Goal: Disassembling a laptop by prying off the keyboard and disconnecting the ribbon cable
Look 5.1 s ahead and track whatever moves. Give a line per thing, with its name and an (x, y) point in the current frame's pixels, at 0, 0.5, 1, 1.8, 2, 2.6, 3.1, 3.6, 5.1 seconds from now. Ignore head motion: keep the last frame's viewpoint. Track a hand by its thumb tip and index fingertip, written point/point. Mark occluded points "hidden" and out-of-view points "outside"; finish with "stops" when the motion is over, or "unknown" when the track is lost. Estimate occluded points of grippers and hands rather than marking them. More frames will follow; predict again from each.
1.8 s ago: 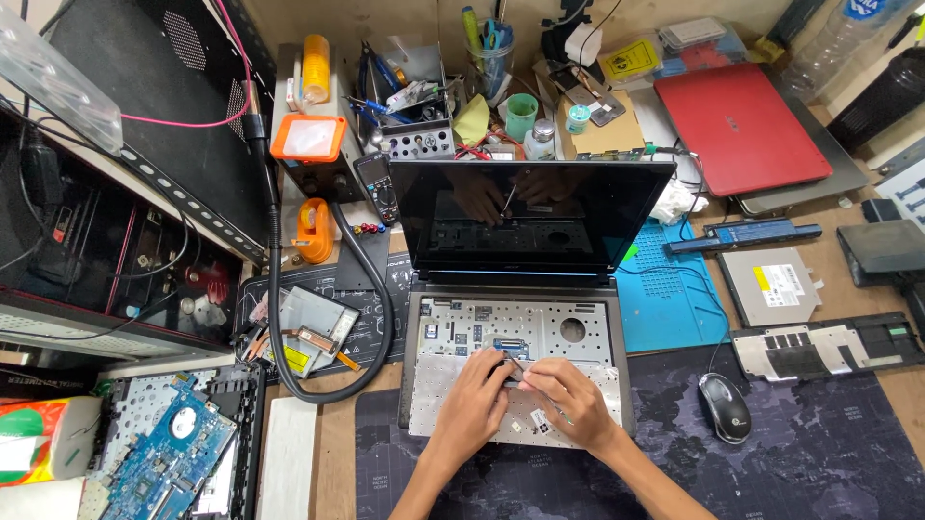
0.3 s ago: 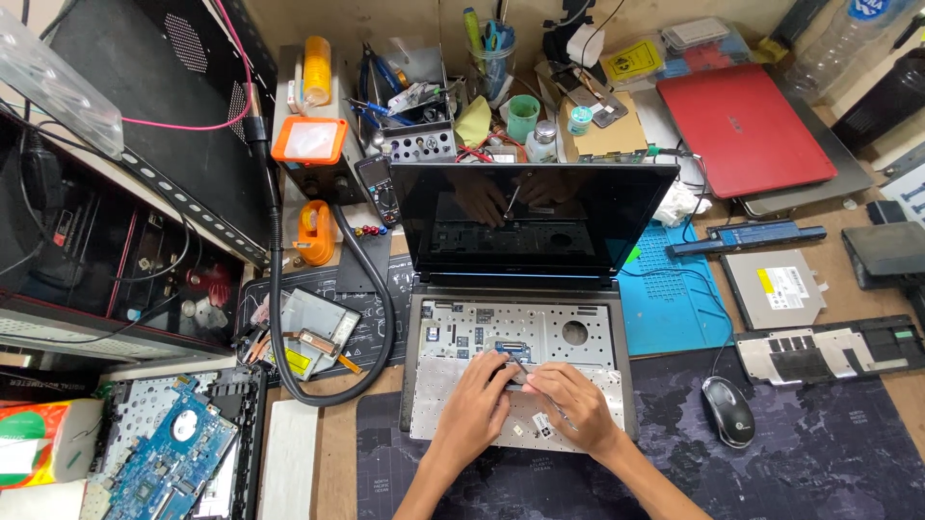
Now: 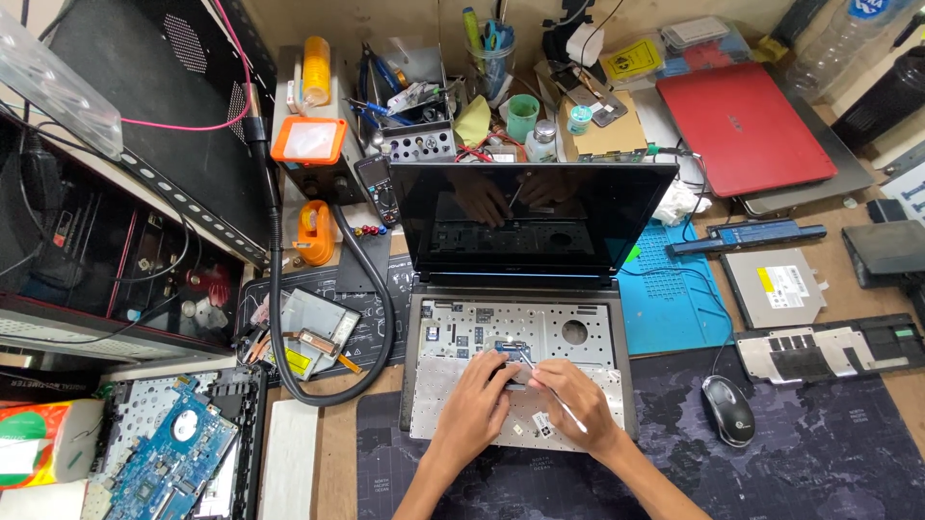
silver-backed laptop keyboard: (517, 404) (516, 410) (521, 407) (518, 379) (520, 380) (519, 378) (518, 377) (518, 379) (525, 376)
thin metal pry tool: (559, 402) (552, 371) (593, 352) (645, 326) (644, 327) (640, 325) (641, 325) (641, 325) (639, 334)
left hand: (504, 392)/(517, 367) (538, 437)/(518, 368) (520, 458)/(519, 366) (521, 436)/(509, 345) (522, 433)/(510, 345) (522, 432)/(507, 345) (521, 432)/(507, 344) (521, 432)/(508, 345) (514, 422)/(511, 360)
right hand: (534, 387)/(532, 378) (540, 369)/(532, 354) (602, 347)/(593, 334) (641, 342)/(645, 335) (640, 342)/(645, 339) (639, 342)/(645, 337) (639, 342)/(645, 339) (636, 341)/(645, 340) (528, 433)/(539, 354)

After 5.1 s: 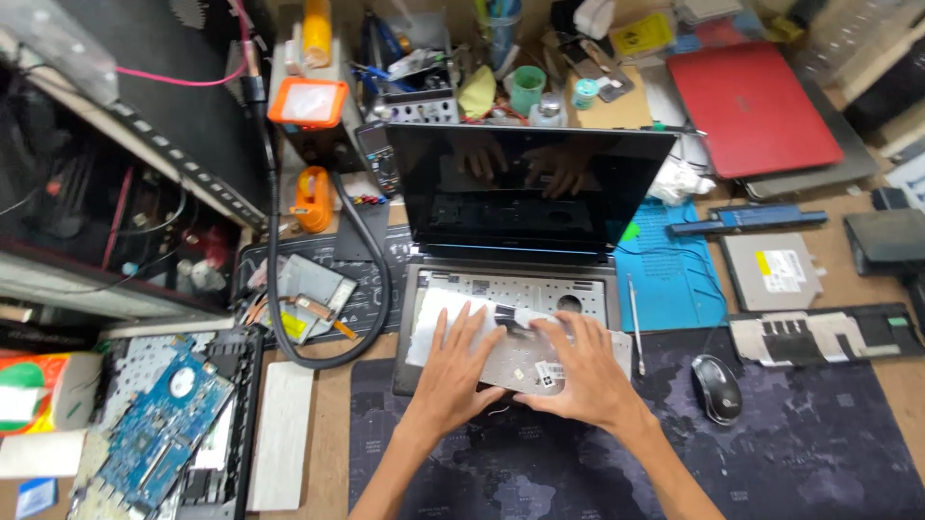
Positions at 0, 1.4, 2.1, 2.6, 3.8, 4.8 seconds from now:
silver-backed laptop keyboard: (517, 347) (336, 335) stops
thin metal pry tool: (636, 325) (636, 325) (636, 325) (636, 325) (642, 299) (563, 161)
left hand: (504, 391)/(504, 329) (322, 326)/(305, 305) (423, 305)/(419, 287) (414, 303)/(407, 282) (419, 312)/(405, 283) (419, 314)/(408, 285)
right hand: (516, 401)/(531, 325) (327, 393)/(341, 347) (574, 314)/(595, 289) (604, 311)/(625, 302) (643, 317)/(643, 303) (576, 155)/(588, 146)

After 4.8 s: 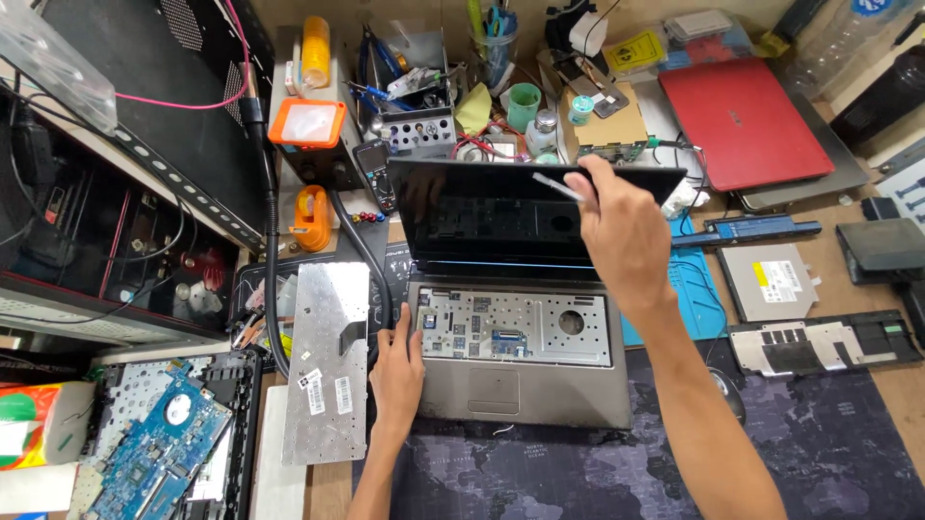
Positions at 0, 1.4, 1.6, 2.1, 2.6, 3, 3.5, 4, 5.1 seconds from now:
dark gray Acer laptop: (515, 280) (504, 308) (511, 313) (516, 321) (522, 325) stops
thin metal pry tool: (561, 188) (512, 241) (525, 202) (455, 139) (423, 116) (416, 124) (421, 119) hidden hidden
left hand: (416, 335)/(405, 306) (420, 326)/(408, 322) (426, 322)/(416, 317) (420, 327)/(426, 312) (420, 339)/(424, 315) (422, 340)/(425, 316) (427, 337)/(421, 311) (423, 339)/(424, 314) (425, 339)/(426, 319)
right hand: (572, 177)/(583, 167) (530, 249)/(533, 257) (513, 219)/(511, 208) (463, 146)/(464, 144) (437, 127)/(433, 125) (429, 135)/(424, 132) (433, 123)/(427, 119) (414, 160)/(417, 134) (414, 133)/(410, 134)

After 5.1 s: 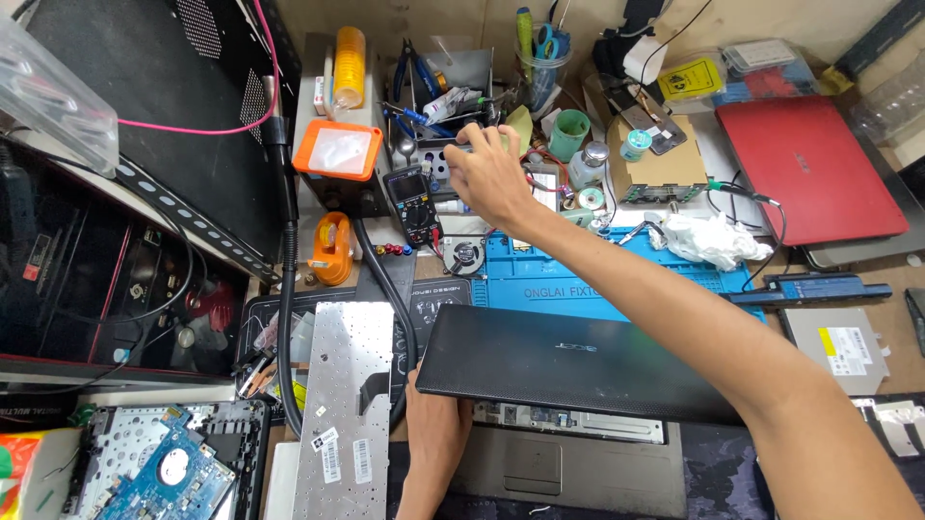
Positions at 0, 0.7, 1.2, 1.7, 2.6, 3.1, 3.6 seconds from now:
dark gray Acer laptop: (564, 386) (554, 387) (574, 378) (574, 355) (572, 349) (578, 346) (585, 411)
black precision screwdriver: hidden hidden hidden (603, 270) (797, 311) (757, 277) (717, 327)
left hand: (455, 394)/(458, 373) (480, 389)/(459, 356) (552, 431)/(533, 382) (548, 431)/(534, 381) (518, 495)/(528, 472) (513, 462)/(526, 452) (574, 477)/(581, 481)
right hand: (459, 166)/(455, 167) (549, 364)/(534, 363) (595, 381)/(598, 373) (597, 259)/(600, 257) (773, 282)/(767, 294) (752, 234)/(753, 248) (698, 284)/(712, 300)

